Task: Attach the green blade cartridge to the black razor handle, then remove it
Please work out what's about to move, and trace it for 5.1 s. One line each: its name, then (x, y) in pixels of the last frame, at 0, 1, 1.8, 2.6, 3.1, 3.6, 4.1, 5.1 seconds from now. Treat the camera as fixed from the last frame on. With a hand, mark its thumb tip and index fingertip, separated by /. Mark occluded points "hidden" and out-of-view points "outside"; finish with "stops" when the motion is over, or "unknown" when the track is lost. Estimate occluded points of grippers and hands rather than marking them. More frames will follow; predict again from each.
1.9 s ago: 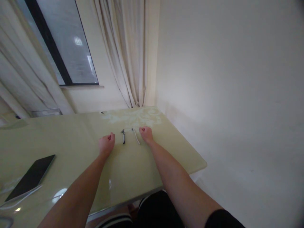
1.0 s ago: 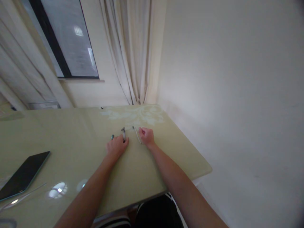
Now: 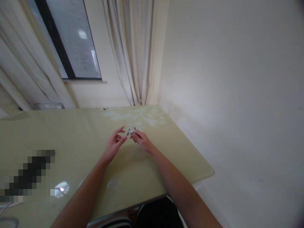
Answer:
black and silver razor handle: (133, 133) (132, 137) (131, 138) (162, 126) (160, 126) (146, 129) (143, 134) (140, 135)
green blade cartridge: (128, 132) (128, 138) (127, 137) (156, 131) stops
green blade cartridge: (114, 138) (114, 138) (114, 138) (114, 138) (114, 138) (114, 139) (123, 133) (133, 134)
left hand: (127, 136)/(124, 128) (130, 142)/(130, 134) (129, 141)/(128, 133) (156, 135)/(155, 130) (158, 135)/(157, 130) (115, 142)/(113, 135) (125, 137)/(124, 132) (134, 140)/(133, 133)
right hand: (132, 134)/(131, 139) (132, 137)/(135, 143) (132, 138)/(135, 144) (164, 120)/(159, 127) (162, 121)/(157, 128) (145, 126)/(143, 134) (136, 134)/(137, 139) (134, 139)/(136, 141)

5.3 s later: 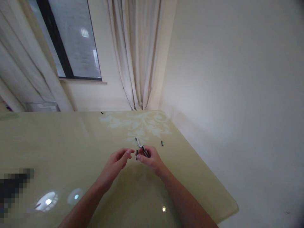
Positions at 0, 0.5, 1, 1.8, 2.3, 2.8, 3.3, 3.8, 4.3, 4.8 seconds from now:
black and silver razor handle: (145, 151) (142, 157) (140, 158) (139, 150) (135, 152) (136, 153) stops
green blade cartridge: (137, 155) (133, 158) (131, 161) (127, 148) (130, 151) stops
left hand: (131, 149)/(133, 153) (134, 153)/(131, 165) (135, 158)/(131, 166) (127, 151)/(129, 144) (130, 155)/(131, 146) (131, 156)/(132, 147) stops
right hand: (136, 157)/(138, 157) (135, 162)/(135, 159) (136, 163)/(135, 159) (141, 148)/(136, 156) (136, 152)/(133, 159) (136, 152)/(133, 156) stops

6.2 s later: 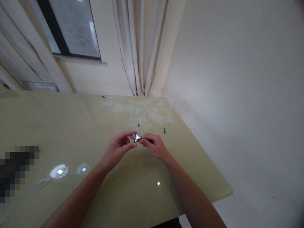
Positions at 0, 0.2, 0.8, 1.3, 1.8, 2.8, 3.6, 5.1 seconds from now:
black and silver razor handle: (141, 139) (141, 138) (164, 126) (162, 129) (156, 128) (164, 129) (167, 131) (166, 136)
green blade cartridge: (165, 131) (165, 131) (165, 131) (165, 131) (165, 131) (165, 131) (154, 133) (136, 147)
green blade cartridge: (135, 138) (134, 138) (159, 121) (157, 126) (151, 125) (161, 125) (162, 127) (164, 127)
white toothbrush: (142, 132) (142, 132) (142, 132) (139, 135) (137, 135) (135, 136) hidden (143, 139)
left hand: (137, 144)/(136, 133) (137, 143)/(136, 133) (140, 144)/(139, 133) (143, 149)/(145, 144) (141, 146)/(142, 143) (133, 143)/(130, 150) (154, 134)/(152, 131) (138, 146)/(134, 139)
right hand: (139, 140)/(138, 143) (139, 140)/(137, 141) (159, 126)/(159, 130) (159, 129)/(159, 130) (153, 128)/(155, 125) (163, 129)/(163, 128) (174, 119)/(165, 126) (136, 141)/(135, 144)

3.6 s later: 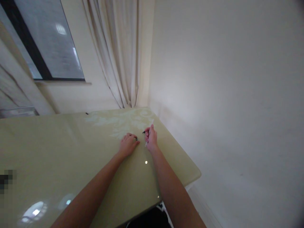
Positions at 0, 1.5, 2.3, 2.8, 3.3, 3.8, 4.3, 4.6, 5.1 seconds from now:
green blade cartridge: (136, 139) (112, 150) (114, 147) (112, 147) stops
white toothbrush: hidden (125, 145) (126, 144) (123, 149) (122, 152) (122, 152) (124, 152) (123, 154) (123, 150)
left hand: (138, 141)/(137, 138) (120, 152)/(116, 147) (120, 154)/(119, 146) (117, 153)/(116, 146) (116, 154)/(116, 147) (117, 154)/(116, 147) (115, 152)/(115, 145) (116, 153)/(115, 146) (116, 150)/(114, 145)
right hand: (152, 123)/(146, 131) (117, 147)/(118, 151) (121, 144)/(121, 149) (121, 150)/(124, 157) (121, 151)/(124, 159) (121, 151)/(122, 160) (121, 151)/(121, 162) (121, 151)/(121, 162) (121, 148)/(122, 159)

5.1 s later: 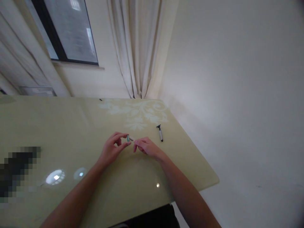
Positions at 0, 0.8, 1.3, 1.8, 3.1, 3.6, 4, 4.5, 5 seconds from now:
white toothbrush: (135, 142) (137, 138) (137, 137) (135, 141) (137, 137) (139, 135) (137, 139) stops
right hand: (134, 140)/(134, 151) (135, 137)/(136, 144) (136, 136)/(137, 143) (135, 138)/(137, 144) (137, 136)/(140, 142) stops

